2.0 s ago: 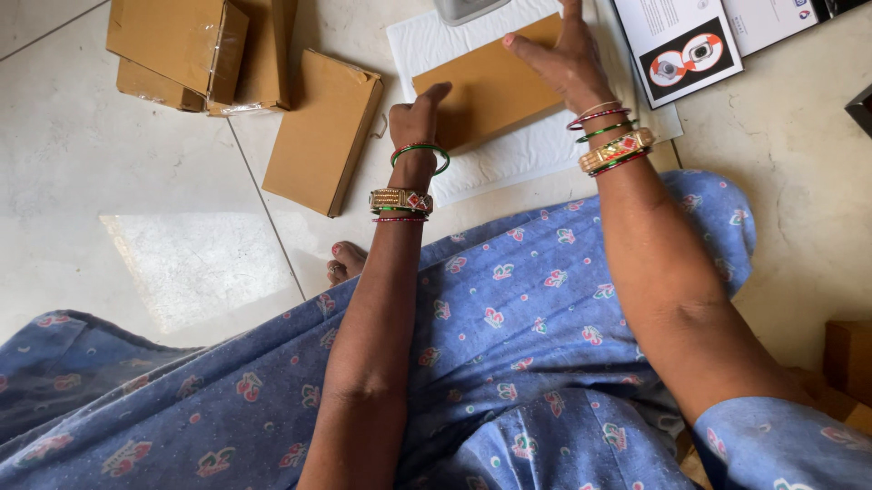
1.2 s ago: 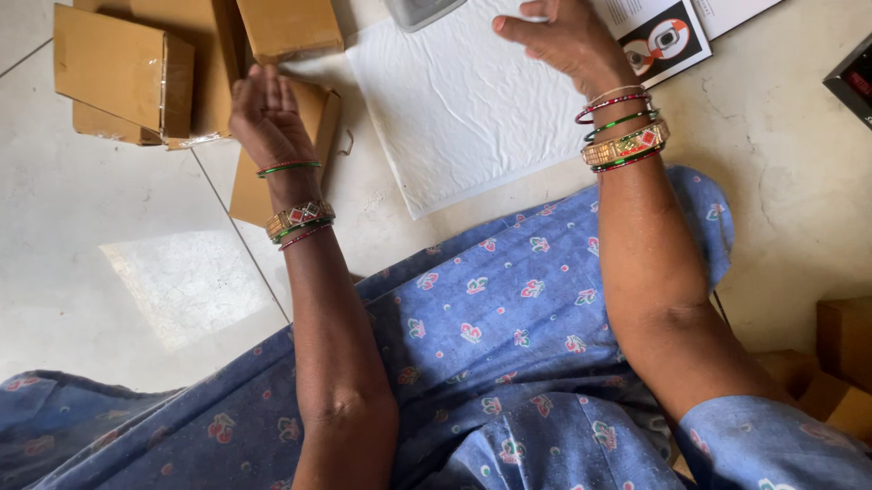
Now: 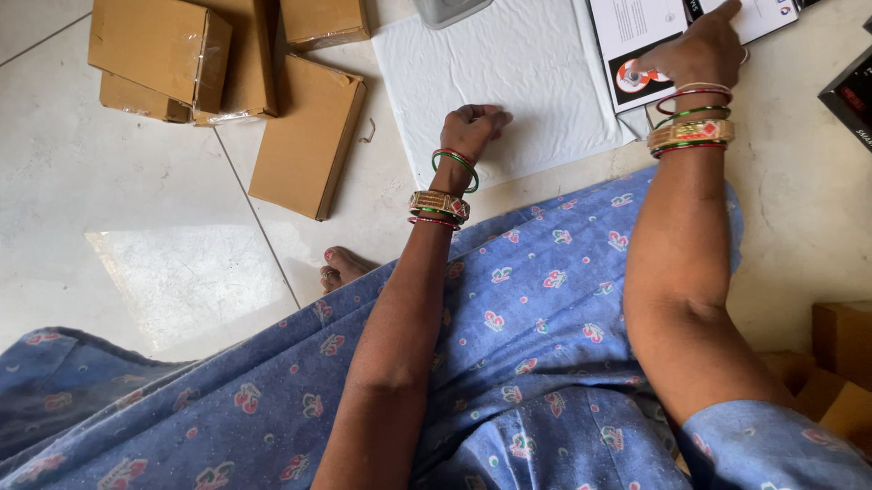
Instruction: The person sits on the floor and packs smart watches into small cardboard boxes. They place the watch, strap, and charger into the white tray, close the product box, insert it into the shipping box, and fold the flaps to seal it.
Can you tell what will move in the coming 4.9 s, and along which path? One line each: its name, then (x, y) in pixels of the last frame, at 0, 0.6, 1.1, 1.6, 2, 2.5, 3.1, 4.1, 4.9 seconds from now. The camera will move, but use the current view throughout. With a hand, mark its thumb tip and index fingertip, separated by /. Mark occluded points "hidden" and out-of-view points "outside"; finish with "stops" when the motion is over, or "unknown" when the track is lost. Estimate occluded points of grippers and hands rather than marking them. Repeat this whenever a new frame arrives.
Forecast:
black smart watch box lid: (647, 44) (573, 56) (523, 80) (528, 75) (533, 74) (536, 76) (573, 64) (645, 71) (645, 71)
white watch box tray: hidden hidden hidden hidden hidden (508, 91) (508, 79) (519, 82) (524, 56)
long orange watch strap: hidden hidden hidden hidden hidden hidden (502, 80) (502, 80) (544, 79)
white instruction leaflet: hidden hidden hidden hidden hidden hidden (535, 83) (624, 22) (653, 58)
left hand: (505, 114)/(500, 116) (497, 111)/(503, 108) (502, 105)/(505, 99) (505, 104)/(510, 98) (506, 102)/(509, 101) (506, 105)/(492, 97) (491, 101)/(490, 108) (510, 109)/(496, 103) (506, 88)/(516, 45)
right hand: (643, 64)/(730, 15) (544, 102)/(609, 26) (517, 124)/(548, 54) (524, 116)/(546, 54) (525, 114)/(550, 53) (532, 114)/(550, 53) (564, 88)/(596, 31) (583, 11)/(598, 30) (583, 14)/(569, 36)

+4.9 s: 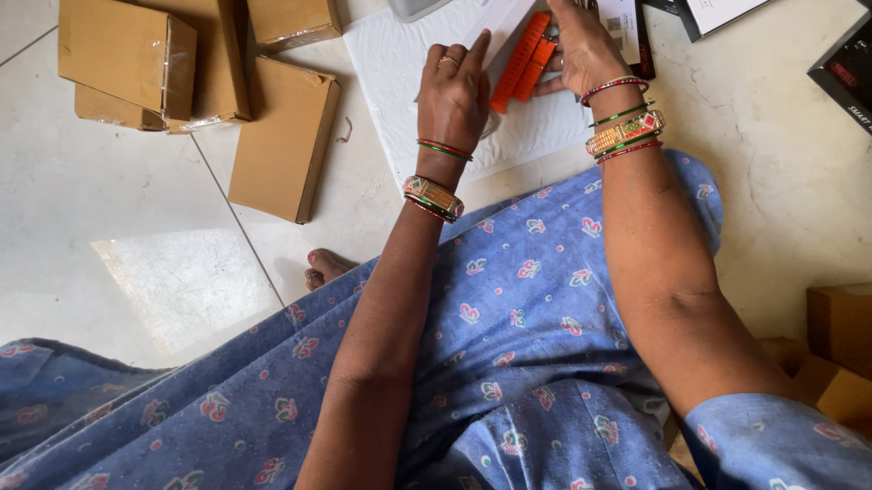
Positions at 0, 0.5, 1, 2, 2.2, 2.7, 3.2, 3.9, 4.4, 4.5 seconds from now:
white watch box tray: (490, 41) (448, 45) (459, 69) (495, 85) (498, 88) (496, 86) (382, 67) (415, 64) (402, 67) (395, 66)
long orange watch strap: (518, 63) (534, 37) (488, 23) (442, 80) (337, 99) stops
short orange watch strap: (535, 68) (555, 52) (549, 37) (476, 61) (487, 54) (441, 54) (321, 67) stops
white charging cable: (488, 63) (488, 63) (488, 63) (488, 63) (488, 63) (488, 63) (488, 63) (497, 37) (522, 25) (511, 32)
left hand: (475, 76)/(480, 30) (426, 66)/(419, 73) (432, 93)/(426, 103) (452, 85)/(458, 96) (457, 86)/(459, 97) (446, 85)/(459, 109) (322, 76)/(356, 78) (367, 80)/(389, 91) (356, 79)/(387, 99) (348, 80)/(381, 99)
right hand: outside/(541, 16) (545, 20)/(555, 4) outside (501, 14)/(500, 19) (510, 15)/(517, 27) (489, 21)/(496, 30) (549, 13)/(560, 8) (502, 8)/(515, 19) (498, 31)/(514, 35) (495, 52)/(513, 41)

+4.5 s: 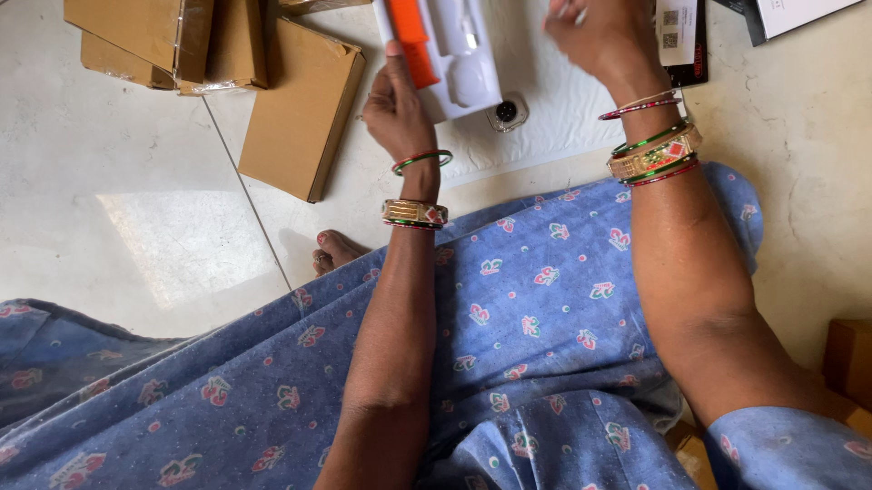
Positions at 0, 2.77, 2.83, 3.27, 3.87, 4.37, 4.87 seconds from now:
black smart watch box lid: (677, 44) (677, 44) (677, 44) (677, 44) (648, 38) (599, 29) (504, 53)
white watch box tray: (440, 38) (441, 36) (441, 36) (468, 46) (472, 47) (480, 46) (471, 69)
white charging cable: (572, 12) (462, 25) (462, 25) (462, 25) (462, 25) (462, 25) hidden
white instruction leaflet: (674, 30) (626, 8) (625, 8) (522, 34) (482, 47) (482, 47) hidden
left hand: (391, 48)/(420, 72) (391, 52)/(422, 66) (392, 52)/(423, 68) (422, 51)/(444, 66) (427, 51)/(449, 65) (438, 55)/(458, 66) (465, 62)/(474, 72)
right hand: (542, 36)/(561, 26) (613, 28)/outside (629, 16)/(644, 2) outside (626, 22)/(660, 9) (568, 1)/outside (482, 72)/(518, 16)

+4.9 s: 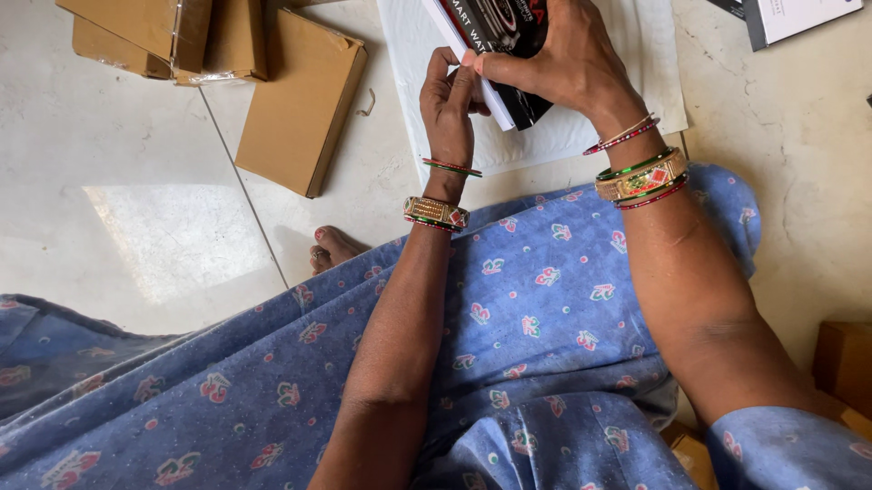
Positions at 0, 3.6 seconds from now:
black smart watch box lid: (507, 48) (564, 81)
left hand: (465, 58)/(473, 69) (535, 100)/(517, 69)
right hand: (482, 68)/(518, 12) outside

